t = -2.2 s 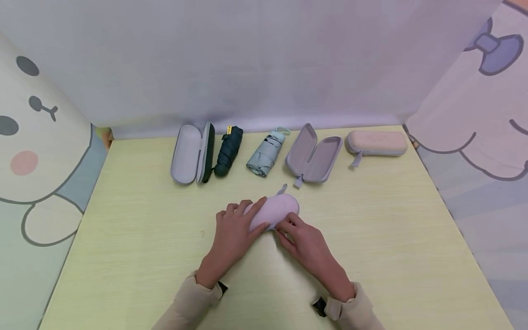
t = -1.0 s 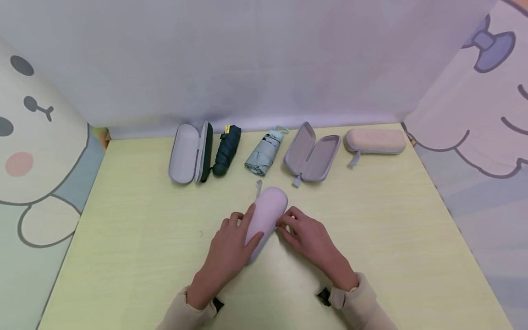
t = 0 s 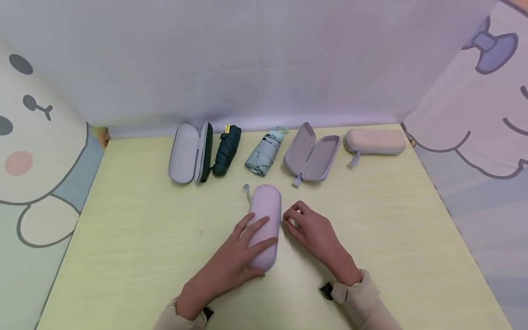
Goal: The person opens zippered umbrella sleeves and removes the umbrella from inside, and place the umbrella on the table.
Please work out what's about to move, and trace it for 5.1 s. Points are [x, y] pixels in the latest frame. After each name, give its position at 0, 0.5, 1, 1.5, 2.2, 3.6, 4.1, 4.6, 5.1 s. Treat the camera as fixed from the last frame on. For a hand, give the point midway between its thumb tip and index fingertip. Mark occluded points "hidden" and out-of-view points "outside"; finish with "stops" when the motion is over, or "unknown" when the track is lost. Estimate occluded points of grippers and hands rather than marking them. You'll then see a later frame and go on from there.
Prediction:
left hand: [271, 262] [276, 256] [277, 255] [278, 252] [279, 249] stops
right hand: [284, 226] [285, 223] [286, 225] [286, 227] [288, 231] [289, 242] [289, 247] [289, 252] [288, 256]

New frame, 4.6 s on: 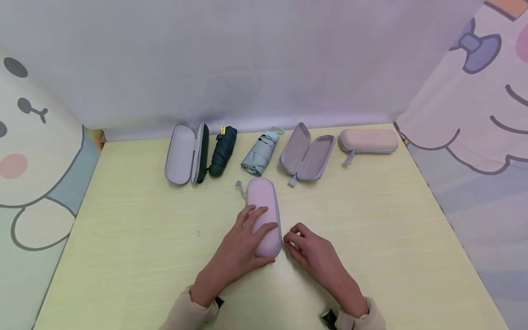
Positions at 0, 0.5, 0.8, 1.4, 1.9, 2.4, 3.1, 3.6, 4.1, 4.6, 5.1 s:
lilac zippered umbrella case: [264, 218] [264, 218] [263, 218] [263, 218] [265, 218] [265, 218] [262, 221] [261, 224] stops
left hand: [276, 246] [276, 246] [276, 246] [276, 240] [269, 221] [265, 212] [256, 211] [250, 220] [248, 227] [244, 233] [244, 232]
right hand: [286, 250] [285, 254] [282, 257] [282, 261] [282, 261] [284, 262] [290, 255] [298, 241] [299, 226] stops

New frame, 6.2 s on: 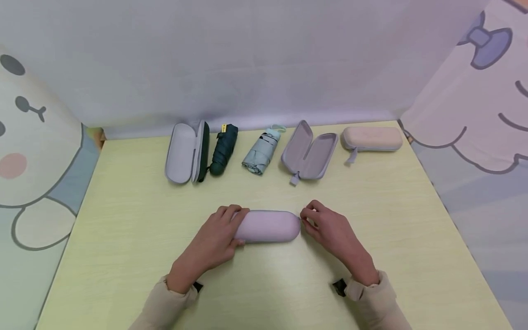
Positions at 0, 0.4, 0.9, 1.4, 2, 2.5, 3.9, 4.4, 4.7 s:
right hand: [304, 225] [305, 230] [306, 231] [307, 234] [304, 237] [299, 236] [292, 237] [289, 237] [288, 237]

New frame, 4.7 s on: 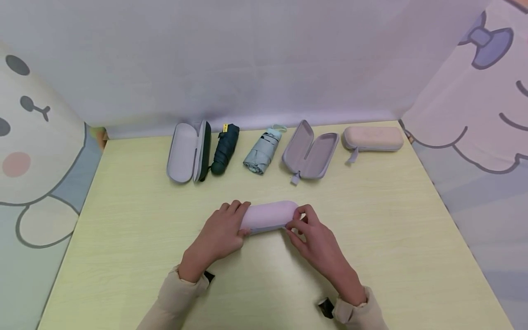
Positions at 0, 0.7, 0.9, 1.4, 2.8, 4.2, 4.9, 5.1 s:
right hand: [288, 236] [286, 236] [286, 236] [284, 237] [271, 239] [260, 239] [258, 242] [264, 240]

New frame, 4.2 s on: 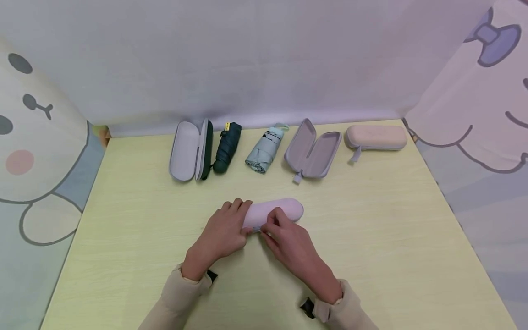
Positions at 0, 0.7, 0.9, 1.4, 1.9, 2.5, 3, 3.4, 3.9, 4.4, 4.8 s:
lilac zippered umbrella case: [266, 215] [267, 215] [267, 216] [266, 219] [266, 216] [266, 216] [264, 217] [261, 219] [255, 225] stops
left hand: [249, 218] [250, 219] [250, 220] [252, 225] [251, 222] [250, 204] [246, 202] [240, 214] [235, 225] [255, 219] [257, 208]
right hand: [262, 238] [260, 241] [266, 239] [287, 221] [287, 213] [287, 221] stops

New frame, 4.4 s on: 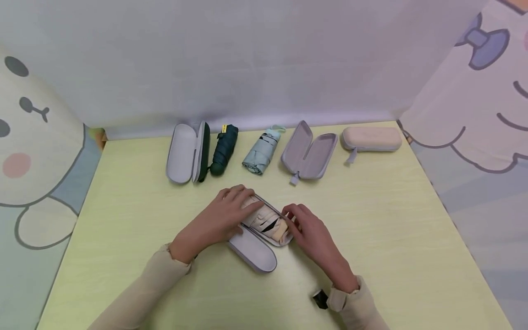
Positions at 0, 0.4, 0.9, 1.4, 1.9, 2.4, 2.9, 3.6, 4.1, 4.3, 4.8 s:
lilac zippered umbrella case: [252, 228] [252, 228] [254, 230] [255, 228] [262, 218] [270, 201] stops
cream folded umbrella: [260, 215] [259, 217] [260, 218] [256, 212] [246, 189] [229, 196] [211, 204] [197, 208] [173, 214] [162, 211] [134, 191]
left hand: [252, 220] [254, 210] [253, 219] [249, 212] [234, 191] [214, 201] [195, 211] [184, 217] [162, 220] [151, 218] [120, 203]
right hand: [284, 221] [284, 221] [285, 220] [287, 220] [293, 207] [302, 192] [300, 184] [319, 171] [348, 151] [359, 145] [373, 141]

